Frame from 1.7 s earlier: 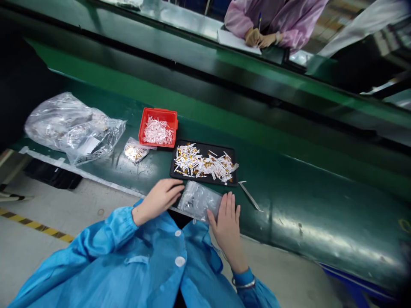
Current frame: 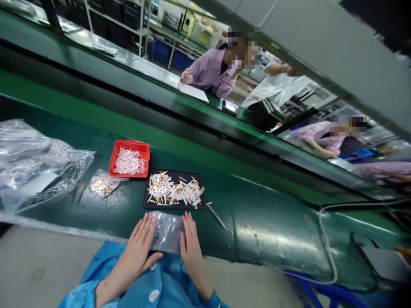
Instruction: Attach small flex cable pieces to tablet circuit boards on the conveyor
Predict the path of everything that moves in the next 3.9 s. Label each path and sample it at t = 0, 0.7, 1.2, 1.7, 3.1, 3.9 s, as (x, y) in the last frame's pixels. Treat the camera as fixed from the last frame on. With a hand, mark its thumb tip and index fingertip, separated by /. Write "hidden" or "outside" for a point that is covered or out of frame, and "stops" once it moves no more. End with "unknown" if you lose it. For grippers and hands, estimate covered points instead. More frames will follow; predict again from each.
stack of empty clear plastic bags: (166, 233) (166, 233) (166, 233) (166, 233) (175, 236) (76, 149)
left hand: (160, 250)/(156, 220) (114, 211)/(115, 215) (110, 162)/(115, 159) (115, 209)/(109, 211) (153, 239)/(154, 223) (83, 165)/(79, 164)
right hand: (183, 232)/(183, 215) (189, 230)/(189, 218) (191, 232)/(190, 219) (191, 233)/(190, 220) (198, 241)/(199, 224) (201, 224)/(197, 219)

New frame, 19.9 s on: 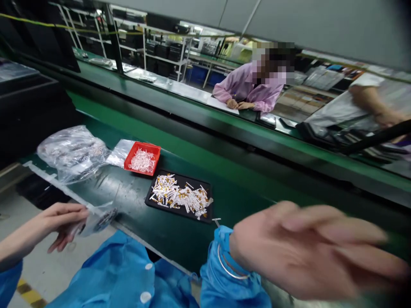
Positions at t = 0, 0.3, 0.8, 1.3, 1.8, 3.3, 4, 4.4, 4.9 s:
small clear bag of flex cables: (95, 219) (95, 227) (146, 234) (149, 238) (149, 224) (156, 228) (171, 200) (178, 186) (177, 178)
left hand: (86, 216)/(77, 235) (93, 225)/(89, 238) (147, 259)/(142, 268) (148, 236)/(131, 250) (139, 212)/(128, 228) (146, 232)/(163, 228) (162, 197)/(166, 196) (160, 184)/(159, 183) (157, 183)/(163, 182)
right hand: (203, 238)/(198, 227) (150, 230)/(148, 232) (134, 245)/(144, 253) (147, 238)/(148, 249) (167, 238)/(160, 259) (169, 230)/(172, 234) (188, 201)/(192, 205) (196, 179)/(199, 183) (191, 166)/(195, 167)

